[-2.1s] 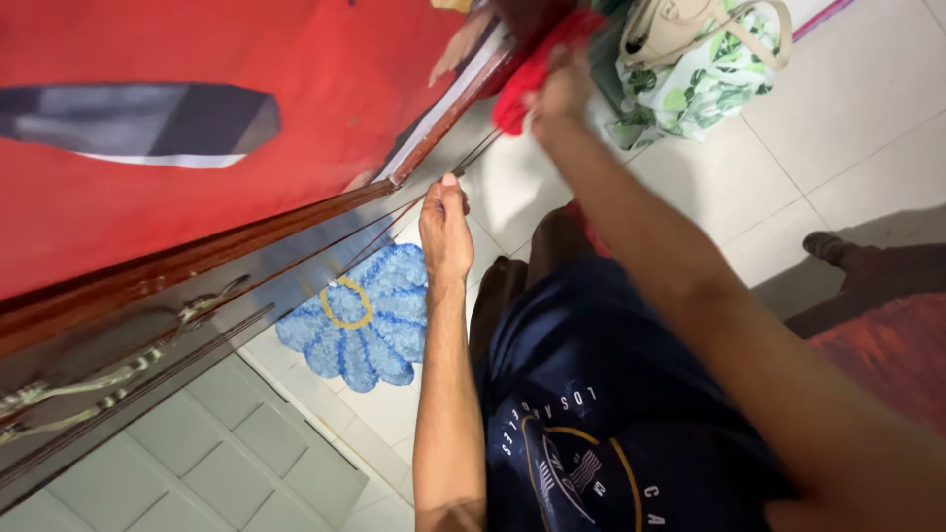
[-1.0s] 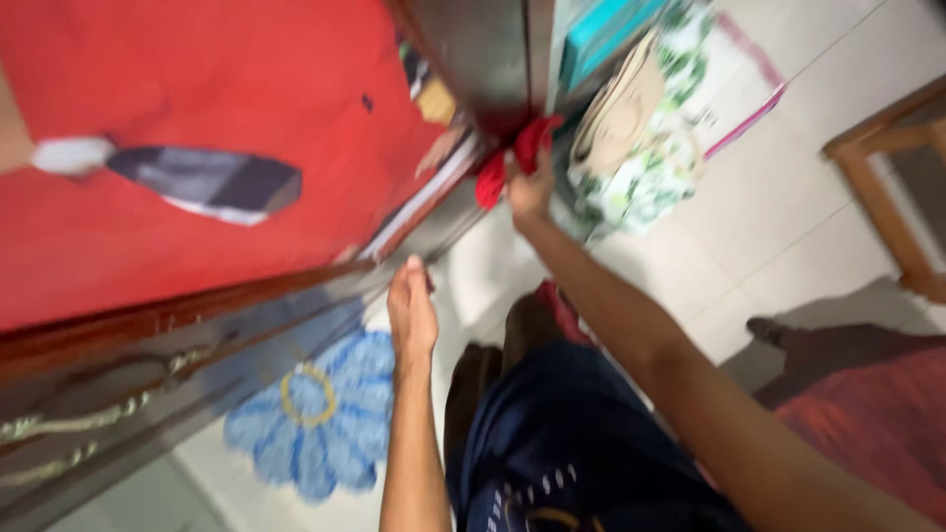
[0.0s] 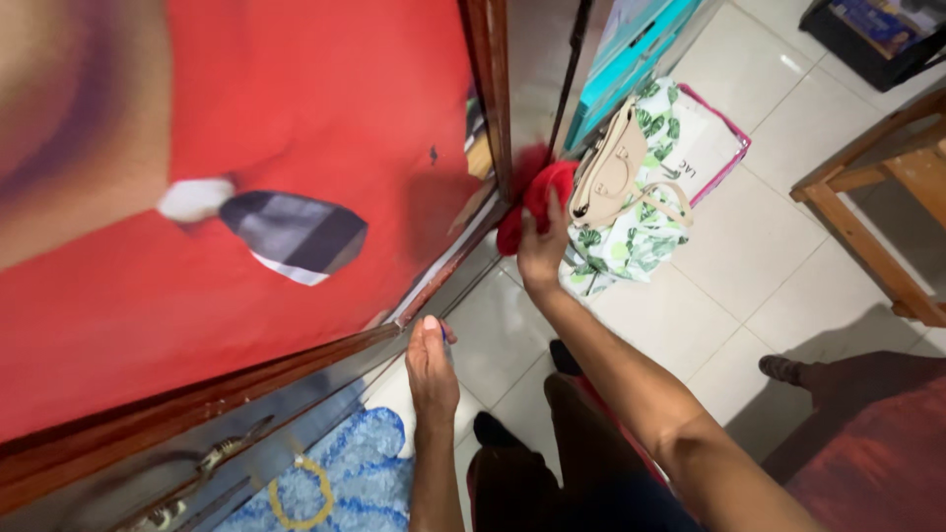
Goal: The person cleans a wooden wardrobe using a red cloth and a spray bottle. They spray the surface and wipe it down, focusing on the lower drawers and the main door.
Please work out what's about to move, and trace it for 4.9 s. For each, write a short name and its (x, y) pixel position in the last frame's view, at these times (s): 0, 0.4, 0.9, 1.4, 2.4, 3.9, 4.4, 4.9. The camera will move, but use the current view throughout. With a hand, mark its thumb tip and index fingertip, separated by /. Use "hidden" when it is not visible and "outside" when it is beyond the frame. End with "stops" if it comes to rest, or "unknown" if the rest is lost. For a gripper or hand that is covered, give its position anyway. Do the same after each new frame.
red cloth: (535, 202) (520, 218) (524, 217) (511, 237) (507, 231) (341, 404) (317, 406) (337, 385)
small clear spray bottle with blue cap: (445, 334) (444, 335) hidden hidden hidden outside outside outside
left hand: (427, 320)/(449, 337) (425, 325)/(449, 343) (415, 338)/(437, 350) (408, 348)/(426, 366) (389, 414)/(410, 430) outside outside outside
right hand: (527, 211)/(551, 187) (513, 225)/(537, 199) (517, 220)/(543, 195) (501, 239)/(507, 224) (525, 211)/(517, 211) (334, 406)/(365, 372) (298, 409)/(319, 372) (325, 395)/(358, 368)

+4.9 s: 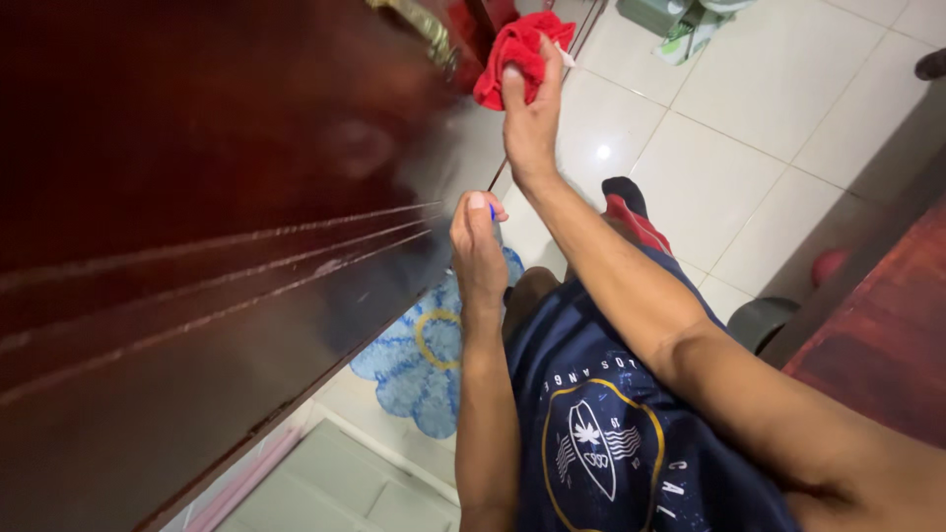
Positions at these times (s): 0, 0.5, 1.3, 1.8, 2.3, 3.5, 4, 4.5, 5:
red cloth: (520, 56) (508, 68) (509, 136) (491, 146) (464, 160) (305, 340) (435, 279) (469, 169) (498, 101)
small clear spray bottle with blue cap: (494, 216) (478, 177) (480, 213) (441, 270) (411, 327) (333, 441) (368, 424) (443, 320) (460, 265)
left hand: (474, 196)/(498, 215) (450, 155)/(481, 171) (447, 190)/(477, 201) (406, 256)/(443, 259) (389, 312)/(420, 321) (309, 453)/(357, 429) (354, 418)/(384, 419) (430, 306)/(449, 320) (449, 250)/(468, 267)
right hand: (512, 70)/(537, 29) (486, 93)/(510, 63) (507, 130)/(514, 118) (482, 142)/(488, 119) (443, 182)/(467, 150) (274, 377)/(276, 370) (441, 273)/(441, 263) (455, 186)/(464, 154) (485, 122)/(501, 95)

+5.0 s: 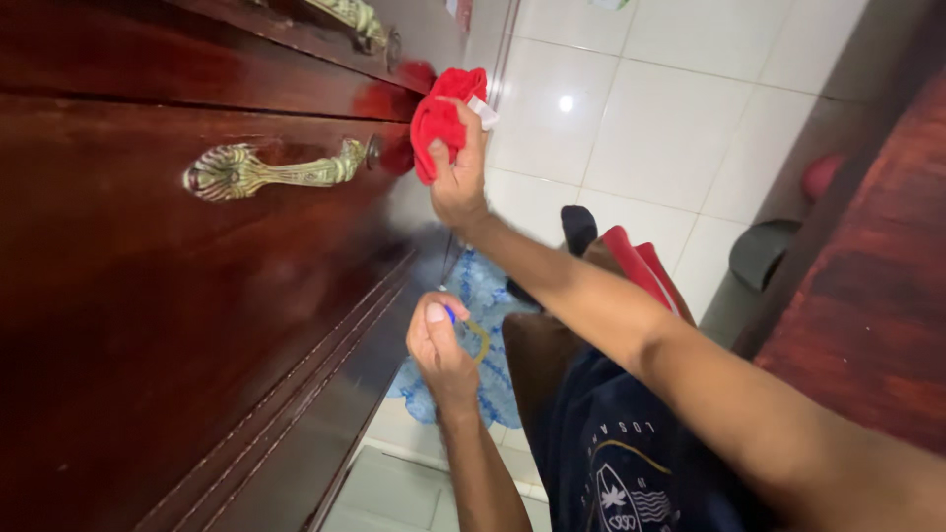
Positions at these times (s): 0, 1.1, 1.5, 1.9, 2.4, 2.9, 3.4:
red cloth: (445, 118) outside outside outside (499, 8) outside (508, 16)
small clear spray bottle with blue cap: (451, 315) (549, 110) (572, 6) outside (574, 7) hidden hidden
left hand: (435, 305)/(460, 313) (535, 86)/(552, 121) outside/(574, 33) outside/(582, 4) outside/(577, 33) (573, 14)/(588, 66) (558, 129)/(575, 163)
right hand: (438, 144)/(447, 110) outside outside outside (497, 21)/outside outside (513, 8)/outside

